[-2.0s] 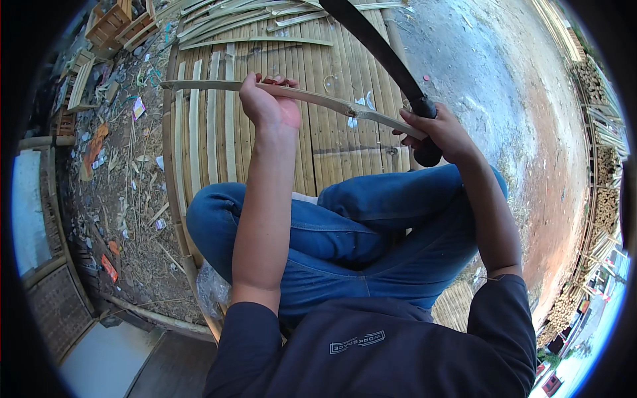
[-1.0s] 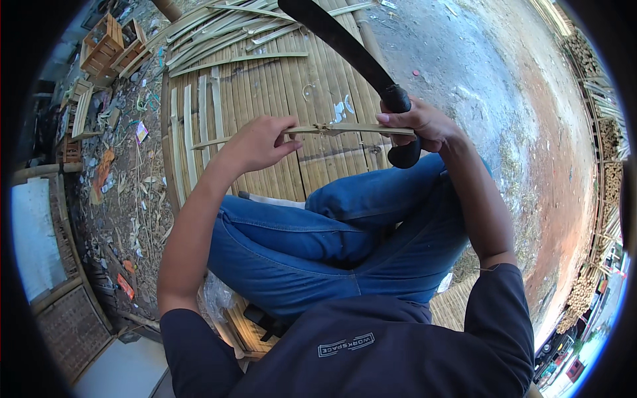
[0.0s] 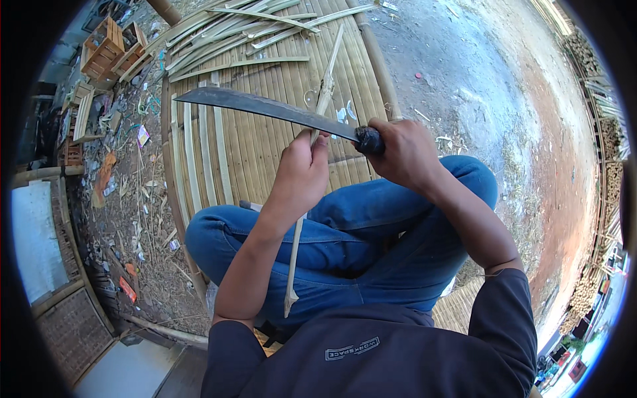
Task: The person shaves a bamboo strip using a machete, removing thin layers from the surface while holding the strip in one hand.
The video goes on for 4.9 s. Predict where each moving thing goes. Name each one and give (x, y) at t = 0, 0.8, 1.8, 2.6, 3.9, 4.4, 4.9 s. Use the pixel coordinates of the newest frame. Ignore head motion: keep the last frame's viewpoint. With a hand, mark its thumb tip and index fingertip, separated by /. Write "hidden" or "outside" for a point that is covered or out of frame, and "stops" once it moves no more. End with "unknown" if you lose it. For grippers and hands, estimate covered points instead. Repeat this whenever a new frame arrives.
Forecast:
bamboo strip: (314, 139) (318, 157) (332, 159) (341, 159) (343, 163) stops
machete with black handle: (304, 117) (310, 141) (337, 99) (340, 90) (456, 53) (350, 106) (459, 52)
left hand: (323, 135)/(329, 136) (323, 154)/(327, 153) (334, 161)/(340, 166) (346, 163)/(359, 171) (348, 167)/(351, 172) (344, 171)/(341, 171) (347, 168)/(353, 174)
right hand: (369, 147)/(375, 138) (372, 150)/(372, 142) (402, 112)/(399, 106) (409, 117)/(405, 111) (471, 94)/(484, 101) (417, 129)/(414, 123) (484, 87)/(491, 88)

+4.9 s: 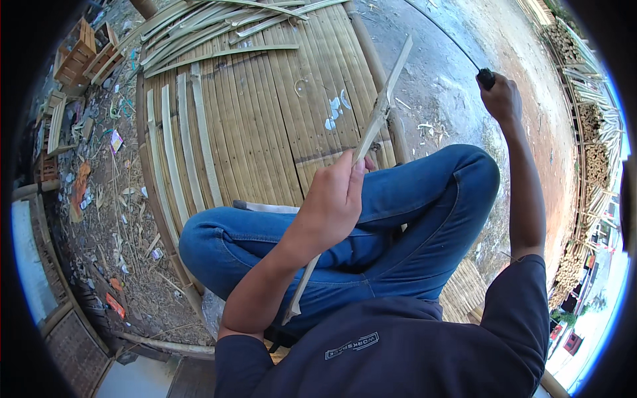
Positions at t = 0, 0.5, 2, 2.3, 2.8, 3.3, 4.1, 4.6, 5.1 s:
bamboo strip: (359, 155) (352, 142) (363, 153) (366, 159) (370, 163) (364, 153) (368, 166) (380, 172) (377, 162)
machete with black handle: (456, 44) (360, 68) (456, 51) (359, 95) (360, 94) (484, 44) (361, 94) (461, 36) (376, 76)
left hand: (363, 160)/(365, 166) (358, 146)/(372, 158) (362, 156)/(372, 180) (373, 163)/(367, 176) (374, 169)/(372, 187) (368, 158)/(366, 175) (377, 171)/(369, 178) (388, 180)/(380, 183) (372, 161)/(388, 188)
right hand: (480, 77)/(487, 79) (408, 116)/(418, 117) (469, 87)/(477, 92) (430, 127)/(427, 120) (437, 120)/(444, 118) (497, 75)/(504, 79) (436, 126)/(439, 119) (483, 72)/(488, 72) (429, 116)/(447, 123)

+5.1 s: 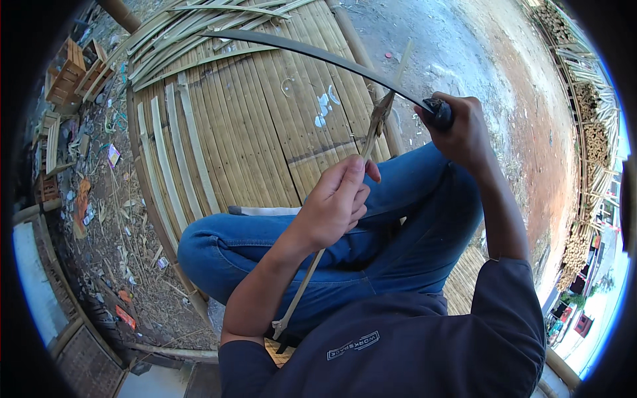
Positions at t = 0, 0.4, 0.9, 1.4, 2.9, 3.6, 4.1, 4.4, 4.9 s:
bamboo strip: (364, 157) (367, 165) (380, 171) (369, 160) (363, 168) (374, 173) (361, 167) (358, 160) (360, 167)
machete with black handle: (358, 70) (353, 81) (456, 25) (366, 55) (376, 72) (368, 79) (473, 43) (397, 40) (356, 62)
left hand: (359, 158)/(378, 183) (367, 173)/(375, 188) (378, 179)/(387, 198) (367, 162)/(380, 181) (373, 176)/(363, 170) (381, 183)/(374, 176) (372, 176)/(367, 177) (363, 165)/(371, 161) (364, 175)/(369, 167)
right hand: (417, 106)/(436, 111) (440, 113)/(444, 106) (484, 62)/(487, 60) (435, 107)/(440, 104) (444, 121)/(442, 108) (442, 101)/(450, 99) (492, 84)/(497, 82) (440, 87)/(448, 89) (436, 96)/(436, 87)

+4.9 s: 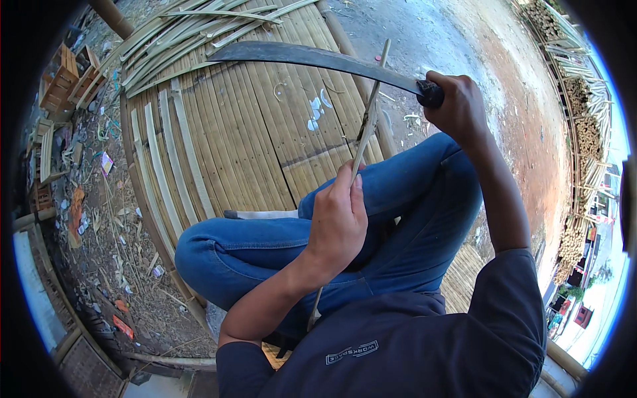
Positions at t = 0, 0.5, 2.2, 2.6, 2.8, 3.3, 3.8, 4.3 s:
bamboo strip: (355, 167) (359, 164) (367, 172) (371, 171) (373, 172) (369, 176) (367, 168) (360, 168)
machete with black handle: (348, 65) (462, 32) (448, 29) (361, 70) (355, 85) (368, 72) (436, 39) (354, 74)
left hand: (359, 175)/(364, 167) (364, 172)/(358, 162) (363, 179)/(370, 166) (370, 174)/(382, 175) (374, 178)/(387, 183) (371, 182)/(384, 188) (366, 169)/(383, 179) (361, 173)/(370, 183)
right hand: (427, 97)/(427, 87) (474, 75)/(481, 80) (481, 61)/(482, 57) (424, 105)/(435, 106) (437, 112)/(436, 105) (443, 88)/(445, 82) (451, 82)/(463, 91) (433, 95)/(430, 84)

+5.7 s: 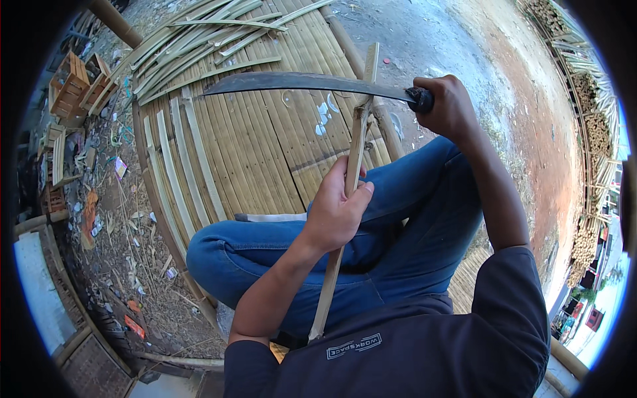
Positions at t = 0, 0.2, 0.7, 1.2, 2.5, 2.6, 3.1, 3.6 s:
bamboo strip: (351, 177) (358, 177) (343, 167) (299, 157) (304, 156) (305, 155) (320, 183) (299, 186)
machete with black handle: (338, 85) (403, 25) (467, 23) (434, 27) (393, 37) (382, 45) (341, 59) (326, 71)
left hand: (371, 184)/(365, 175) (379, 194)/(375, 182) (358, 156)/(369, 163) (276, 113)/(308, 119) (264, 117)/(290, 121) (268, 115)/(294, 120) (275, 128)/(296, 132) (250, 139)/(264, 142)
right hand: (420, 102)/(420, 96) (447, 66)/(446, 62) (455, 56)/(466, 73) (436, 70)/(451, 80) (413, 80)/(426, 88) (402, 83)/(414, 91) (351, 83)/(371, 77) (339, 106)/(356, 91)

